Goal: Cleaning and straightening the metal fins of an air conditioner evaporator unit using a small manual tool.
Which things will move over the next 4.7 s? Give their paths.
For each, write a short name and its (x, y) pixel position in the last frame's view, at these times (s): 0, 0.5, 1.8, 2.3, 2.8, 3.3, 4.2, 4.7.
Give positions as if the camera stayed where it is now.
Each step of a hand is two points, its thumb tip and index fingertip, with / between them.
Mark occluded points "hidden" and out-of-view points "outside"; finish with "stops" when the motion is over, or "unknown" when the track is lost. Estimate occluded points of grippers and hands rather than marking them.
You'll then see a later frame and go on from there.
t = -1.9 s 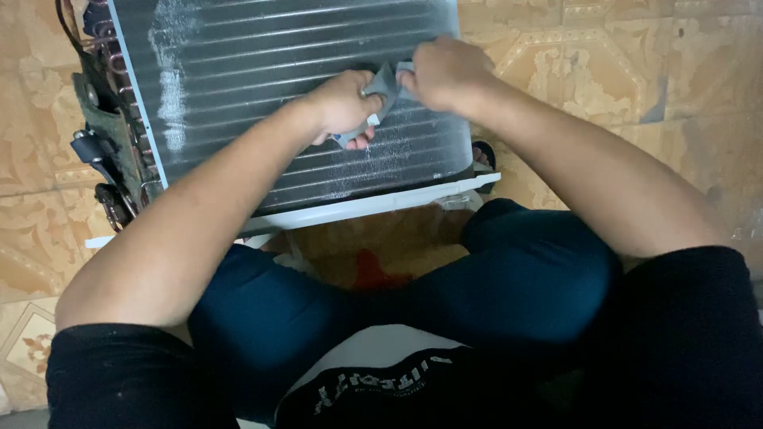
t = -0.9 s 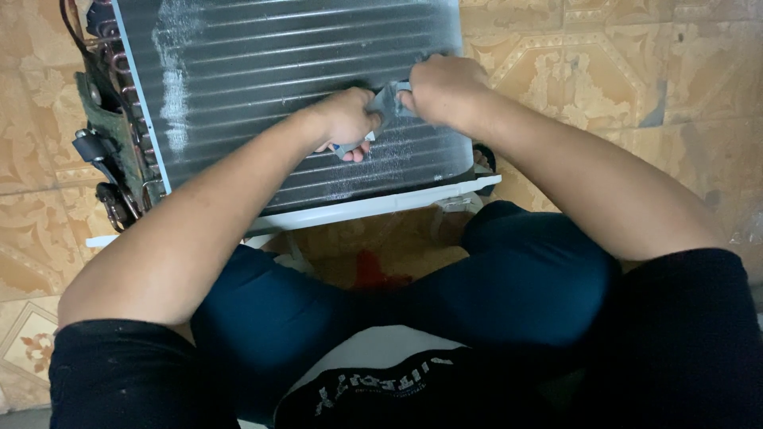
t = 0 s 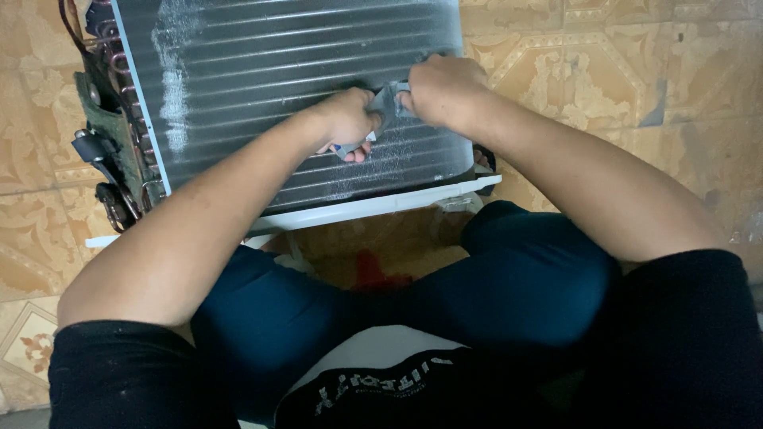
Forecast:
small gray metal fin tool: (404, 91) (400, 92) (408, 103) (408, 106) (404, 106) (398, 109) (401, 94) (407, 111)
left hand: (375, 119)/(381, 122) (380, 120)/(387, 126) (375, 131)/(378, 136) (372, 135)/(377, 136) (373, 134)/(377, 140) (374, 135)/(377, 137) (380, 122)/(388, 123) (375, 135)/(380, 140)
right hand: (405, 95)/(435, 102) (400, 96)/(430, 107) (409, 105)/(441, 108) (407, 108)/(439, 108) (403, 111)/(438, 119) (403, 111)/(429, 117) (404, 95)/(430, 113) (407, 115)/(441, 117)

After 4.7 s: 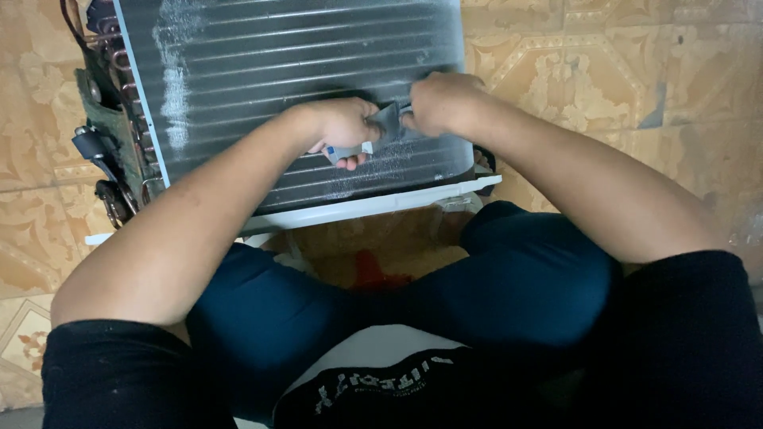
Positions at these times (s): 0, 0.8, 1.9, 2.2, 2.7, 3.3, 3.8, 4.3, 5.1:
gray metal scraper with labels: (366, 137) (366, 145) (372, 150) (375, 148) (369, 144) (371, 151) (371, 150) (377, 144) (357, 103)
small gray metal fin tool: (408, 112) (403, 118) (398, 120) (400, 115) (406, 116) (403, 121) (400, 123) (406, 107) (411, 67)
left hand: (375, 137)/(380, 142) (372, 148)/(375, 149) (380, 146)/(380, 153) (386, 142)/(391, 149) (376, 147)/(382, 153) (377, 151)/(383, 154) (377, 149)/(380, 154) (391, 136)/(399, 133) (363, 96)/(371, 93)
right hand: (408, 117)/(442, 119) (402, 124)/(438, 125) (403, 121)/(430, 122) (407, 122)/(429, 131) (408, 121)/(443, 127) (405, 124)/(438, 129) (404, 121)/(432, 129) (410, 112)/(435, 127) (409, 68)/(438, 86)

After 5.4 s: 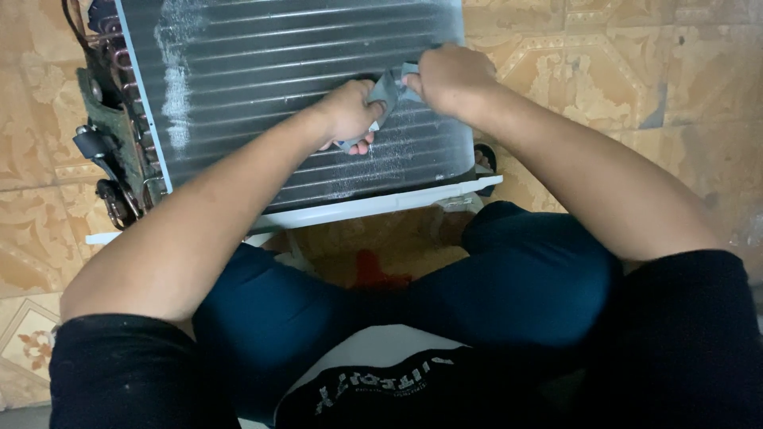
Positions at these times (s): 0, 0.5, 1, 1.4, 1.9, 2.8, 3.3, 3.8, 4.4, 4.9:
gray metal scraper with labels: (372, 116) (371, 113) (372, 113) (374, 114) (373, 109) (353, 116) (361, 124) stops
small gray metal fin tool: (410, 74) (410, 75) (409, 77) (410, 77) (410, 68) (408, 88) (407, 91) (409, 84) stops
left hand: (378, 106)/(385, 111) (376, 104)/(385, 104) (377, 103)/(387, 104) (379, 107)/(385, 107) (381, 102)/(390, 101) (360, 111)/(366, 114) (368, 119)/(372, 128) (368, 114)/(371, 122) stops
right hand: (408, 76)/(438, 91) (407, 80)/(437, 89) (407, 80)/(437, 91) (407, 80)/(439, 96) (408, 68)/(435, 95) (406, 89)/(437, 99) (407, 95)/(438, 101) (411, 86)/(440, 93) stops

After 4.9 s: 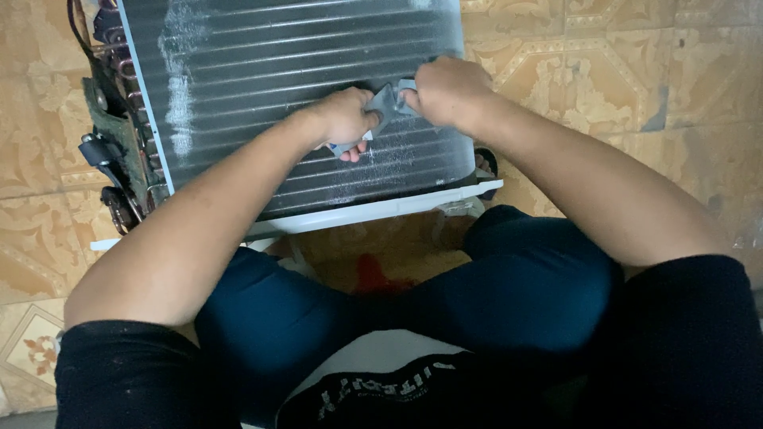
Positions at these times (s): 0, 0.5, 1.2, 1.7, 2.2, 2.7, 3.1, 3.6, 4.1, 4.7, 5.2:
gray metal scraper with labels: (366, 125) (370, 126) (358, 123) (358, 136) (362, 140) (368, 142) (368, 142) stops
small gray metal fin tool: (408, 89) (401, 90) (403, 91) (412, 105) (410, 115) stops
left hand: (373, 116)/(377, 125) (377, 118)/(381, 127) (367, 116)/(370, 118) (368, 132)/(370, 138) (372, 140)/(373, 149) (377, 143)/(378, 150) stops
right hand: (409, 92)/(437, 100) (401, 96)/(431, 108) (401, 95)/(434, 106) (405, 106)/(445, 110) (404, 123)/(440, 122) (407, 123)/(445, 120) (410, 122)/(443, 118) (411, 123)/(447, 118) (410, 122)/(444, 115) (409, 118)/(445, 107) (410, 119)/(446, 117)

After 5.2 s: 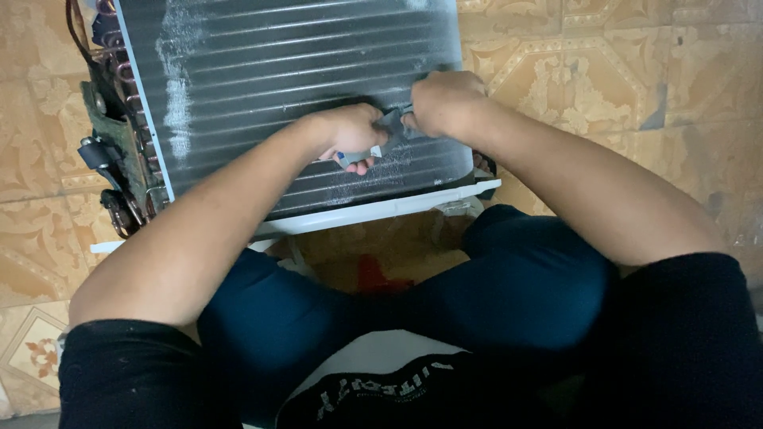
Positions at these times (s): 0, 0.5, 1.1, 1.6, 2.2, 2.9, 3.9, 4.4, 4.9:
small gray metal fin tool: (408, 114) (407, 114) (402, 111) (409, 88) (409, 114) (407, 114) (402, 110) (413, 112) (409, 111)
left hand: (380, 142)/(382, 149) (380, 144)/(383, 147) (392, 142)/(394, 148) (390, 121)/(398, 125) (378, 142)/(382, 147) (376, 142)/(379, 148) (388, 138)/(394, 145) (375, 138)/(380, 144) (379, 140)/(381, 149)
right hand: (409, 118)/(445, 116) (407, 115)/(441, 114) (404, 112)/(434, 115) (412, 84)/(442, 101) (407, 110)/(442, 117) (405, 109)/(437, 114) (406, 105)/(435, 126) (409, 106)/(444, 118) (408, 105)/(441, 113)

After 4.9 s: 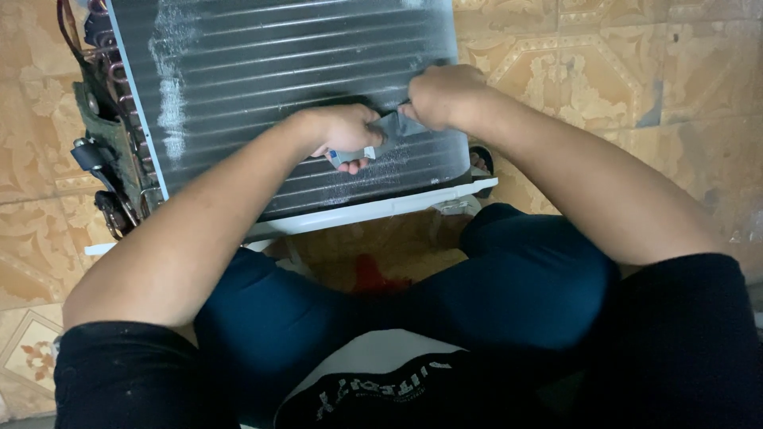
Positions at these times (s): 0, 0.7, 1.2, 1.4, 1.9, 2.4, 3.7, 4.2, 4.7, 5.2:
right hand: (406, 107)/(440, 115) (404, 109)/(438, 115) (408, 114)/(436, 126) (408, 113)/(436, 127) (403, 110)/(436, 118) (407, 109)/(436, 115) (405, 114)/(436, 120) (406, 114)/(437, 124) (405, 114)/(435, 116) (420, 119)/(436, 120)

